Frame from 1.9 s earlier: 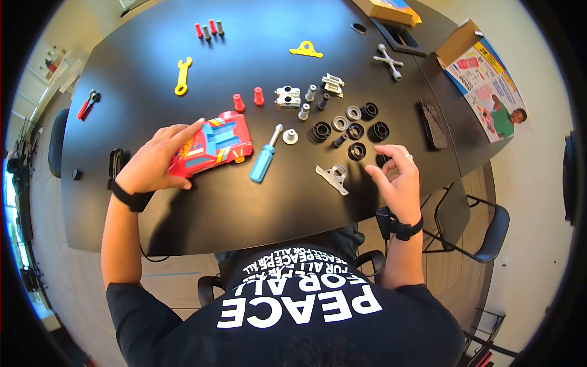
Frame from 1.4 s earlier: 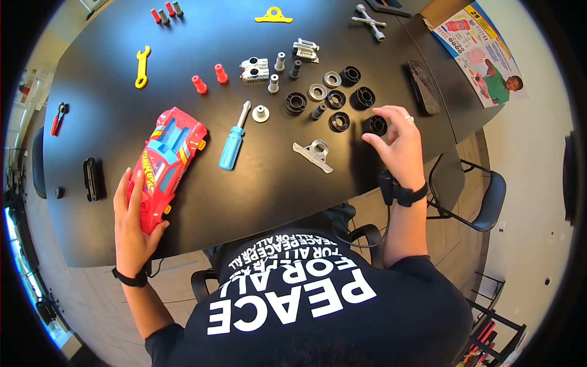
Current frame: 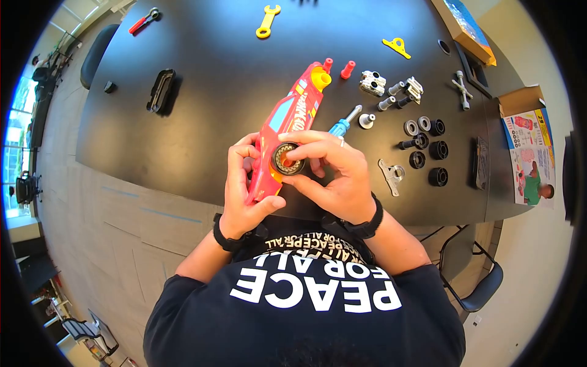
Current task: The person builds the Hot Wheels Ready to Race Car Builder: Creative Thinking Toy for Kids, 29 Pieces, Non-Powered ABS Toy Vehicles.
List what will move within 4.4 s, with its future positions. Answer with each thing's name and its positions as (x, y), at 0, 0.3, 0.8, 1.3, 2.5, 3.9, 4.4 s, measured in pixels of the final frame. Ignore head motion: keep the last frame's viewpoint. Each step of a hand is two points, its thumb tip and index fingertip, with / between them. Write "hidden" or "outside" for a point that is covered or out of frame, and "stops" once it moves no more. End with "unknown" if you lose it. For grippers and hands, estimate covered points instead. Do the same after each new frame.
red toy car body: (289, 128) (292, 129) (297, 153) (261, 162) (310, 171) (325, 178) (327, 179)
black toy tire: (288, 159) (292, 169) (346, 113) (304, 159) (383, 169) (377, 179) (376, 182)
black toy tire: (438, 176) (438, 176) (438, 176) (438, 176) (289, 207) (282, 209) (278, 211)
gray wheel rim: (411, 128) (411, 128) (411, 128) (411, 128) (411, 128) (448, 129) (413, 175)
left hand: (282, 195)/(256, 146) (289, 201)/(260, 148) (271, 209)/(255, 162) (186, 197)/(212, 154) (262, 212)/(281, 163) (259, 220)/(280, 166) (255, 221)/(280, 165)
right hand: (288, 182)/(292, 152) (296, 181)/(292, 151) (345, 127)/(346, 94) (391, 164)/(403, 136) (300, 219)/(290, 186) (449, 128)/(448, 111) (418, 173)/(423, 162)

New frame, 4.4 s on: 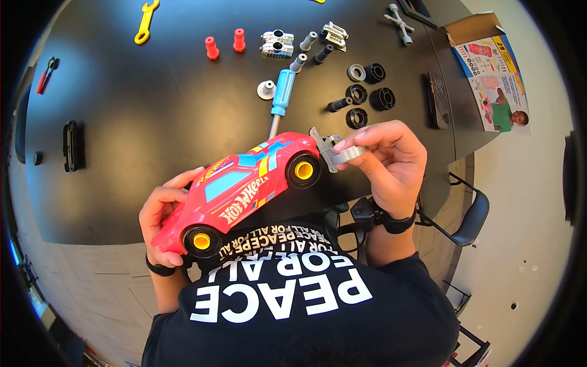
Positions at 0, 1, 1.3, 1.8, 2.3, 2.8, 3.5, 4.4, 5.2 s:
red toy car body: (238, 191) (235, 192) (234, 191) (231, 188) (229, 185) (231, 184) (206, 195) (224, 187) (247, 202)
black toy tire: (304, 171) (300, 171) (301, 174) (297, 162) (293, 153) (295, 150) (290, 152) (294, 148) (356, 172)
black toy tire: (202, 241) (202, 241) (203, 241) (199, 236) (194, 234) (198, 232) (210, 234) (220, 232) (213, 249)
gray wheel rim: (347, 154) (305, 173) (303, 177) (299, 163) (296, 155) (299, 152) (290, 155) (293, 150) (355, 180)
black wheel rim: (356, 95) (356, 95) (356, 95) (356, 95) (356, 95) (359, 92) (209, 249) (204, 244) (211, 253)
left hand: (176, 271)/(187, 189) (175, 271)/(187, 190) (175, 267)/(187, 189) (171, 259)/(185, 185) (168, 260)/(182, 185) (171, 264)/(184, 186) (199, 272)/(184, 191) (218, 236)/(188, 195) (219, 261)/(189, 198)
right hand: (353, 150)/(356, 136) (317, 163)/(307, 155) (307, 167)/(298, 162) (296, 189)/(290, 146) (376, 104)/(387, 87) (355, 93)/(364, 72) (217, 238)/(200, 226) (219, 241)/(212, 229) (297, 193)/(334, 101)

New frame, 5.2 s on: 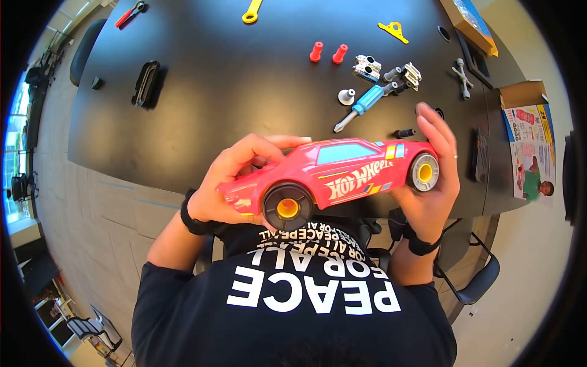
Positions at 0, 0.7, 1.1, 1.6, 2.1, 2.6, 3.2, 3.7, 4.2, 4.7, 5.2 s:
red toy car body: (335, 174) (343, 158) (343, 154) (343, 152) (343, 157) (337, 167) (333, 152) (313, 144) (315, 142) (317, 137) (294, 132)
black toy tire: (423, 172) (413, 172) (407, 168) (411, 168) (412, 173) (390, 175) (379, 159) (362, 143) (365, 142) stops
black toy tire: (288, 206) (303, 172) (299, 165) (302, 162) (301, 170) (285, 185) (284, 171) (264, 170) (267, 164) (266, 156) (265, 145)
gray wheel rim: (425, 172) (415, 173) (409, 169) (413, 169) (414, 174) (390, 176) (380, 160) (363, 145) (365, 143) stops
black wheel rim: (288, 208) (314, 169) (309, 163) (313, 160) (311, 167) (293, 183) (285, 171) (264, 169) (267, 162) (274, 154) (285, 141)
gray toy bolt: (390, 88) (390, 88) (390, 88) (390, 88) (390, 88) (390, 88) (390, 88) (390, 88) (414, 115) (382, 139) (376, 133)
left hand: (285, 221)/(281, 157) (311, 213)/(301, 126) (300, 187)/(313, 150) (309, 195)/(300, 139) (306, 204)/(300, 146) (297, 192)/(319, 143) (292, 166)/(311, 136) (278, 164)/(283, 134) (278, 160)/(287, 129) (276, 151)/(290, 115) (364, 175)/(383, 113)
right hand: (372, 181)/(417, 120) (375, 175)/(403, 145) (370, 175)/(397, 144) (371, 174)/(398, 144) (371, 178)/(399, 147) (354, 180)/(379, 149) (410, 135)/(423, 115) (396, 90)/(390, 75) (425, 121)/(407, 100) (391, 143)/(386, 136) (382, 138)/(394, 126)

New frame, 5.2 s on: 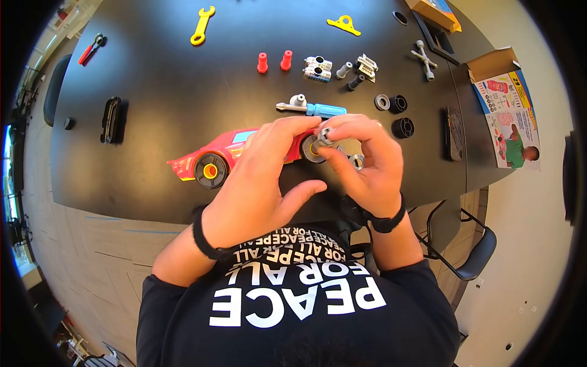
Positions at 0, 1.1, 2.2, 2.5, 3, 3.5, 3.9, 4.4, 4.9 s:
red toy car body: (237, 153) (233, 147) (232, 137) (222, 136) (222, 134) (221, 133) (218, 143) (212, 151) (208, 154)
blue toy screwdriver: (315, 109) (315, 109) (315, 109) (315, 109) (316, 116) (369, 126) (323, 136) (320, 125) (312, 108)
black toy tire: (313, 149) (313, 150) (311, 148) (302, 151) (295, 148) (293, 144) (290, 144) (290, 151) (293, 149)
black toy tire: (211, 171) (207, 162) (202, 147) (193, 147) (185, 142) (188, 143) (187, 155) (183, 167) (181, 169)
gray wheel rim: (314, 149) (314, 150) (313, 150) (303, 153) (295, 149) (295, 144) (292, 144) (291, 151) (293, 149)
black wheel rim: (211, 172) (207, 162) (203, 148) (193, 147) (185, 143) (188, 143) (187, 155) (183, 167) (181, 169)
gray toy bolt: (323, 138) (315, 149) (314, 149) (303, 151) (295, 148) (296, 145) (289, 149) (292, 153) hidden
left hand: (316, 182)/(321, 118) (302, 166)/(316, 134) (299, 160)/(319, 135) (285, 159)/(306, 134) (277, 154)/(301, 128) (292, 158)/(296, 126) (288, 153)/(293, 127) (298, 154)/(297, 127) (298, 133)/(300, 105)
right hand: (330, 141)/(338, 127) (348, 187)/(352, 171) (335, 151)/(336, 137) (338, 142)/(337, 129) (330, 127)/(322, 105) (383, 135)/(384, 113) (365, 125)/(334, 115) (290, 127)/(344, 104) (289, 120)/(318, 82)

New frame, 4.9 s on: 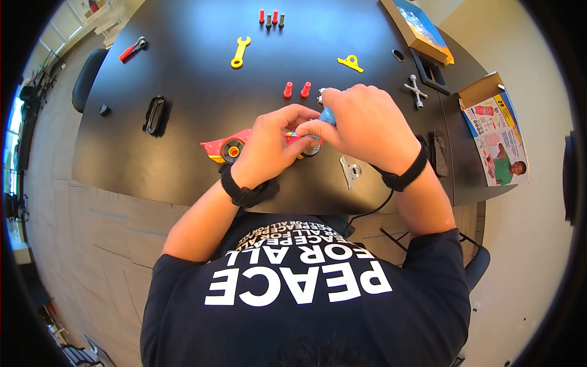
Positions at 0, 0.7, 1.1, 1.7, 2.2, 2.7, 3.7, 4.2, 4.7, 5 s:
red toy car body: (249, 147) (255, 145) (255, 145) (252, 137) (252, 137) (260, 146) (256, 153) (253, 146) (258, 146) (261, 146)
blue toy screwdriver: (326, 118) (322, 122) (330, 126) (372, 135) (293, 151) (295, 104) (223, 136) (211, 134) (218, 128) (210, 127)
black toy bolt: hidden hidden hidden (358, 141) (253, 146) (223, 140) hidden hidden hidden hidden
left hand: (315, 136)/(317, 119) (310, 138)/(320, 128) (309, 141)/(320, 130) (303, 157)/(311, 136) (258, 165)/(251, 131) (229, 149)/(229, 130) (226, 144)/(226, 121) (226, 143)/(211, 104) (228, 144)/(219, 106) (226, 147)/(228, 118)
right hand: (312, 124)/(330, 104) (313, 137)/(321, 110) (306, 140)/(326, 124) (364, 142)/(374, 133) (256, 166)/(264, 147) (297, 102)/(284, 96) (219, 152)/(218, 124) (195, 157)/(194, 124) (211, 139)/(218, 117) (209, 149)/(210, 117)

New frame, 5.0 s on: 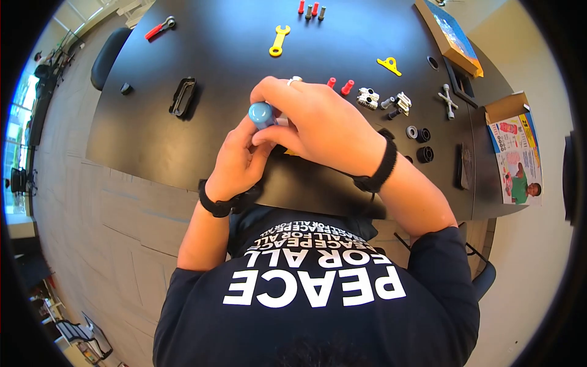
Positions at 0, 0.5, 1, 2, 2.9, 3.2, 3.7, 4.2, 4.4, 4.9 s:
red toy car body: (306, 141) (312, 141) (303, 140) (324, 151) (324, 146) (326, 152) (328, 157) (348, 149) (342, 148) (339, 160)
blue toy screwdriver: (262, 116) (376, 115) (408, 168) (387, 162) (416, 164) (433, 150) (431, 129) (342, 171) (337, 170) (419, 137)
black toy tire: hidden (356, 151) (351, 152) hidden (273, 157) hidden hidden hidden hidden hidden
black toy tire: hidden (279, 139) (268, 138) hidden (351, 163) hidden hidden hidden hidden hidden
black toy tire: (423, 135) (423, 135) (423, 135) (423, 135) (423, 135) (423, 135) (423, 133) (313, 166) (301, 166) (298, 175)
left hand: (268, 139)/(275, 107) (290, 149)/(285, 99) (312, 145)/(328, 120) (296, 159)/(291, 136) (294, 160)/(293, 129) (293, 163)/(297, 135) (297, 168)/(298, 143) (311, 166)/(313, 142) (311, 167)/(308, 142) (311, 172)/(313, 150)
right hand: (259, 140)/(264, 104) (370, 96)/(380, 90) (393, 160)/(398, 148) (365, 163)/(373, 141) (401, 169)/(413, 151) (421, 147)/(431, 138) (423, 133)/(429, 118) (320, 182)/(323, 162) (314, 182)/(315, 161) (409, 141)/(418, 124)

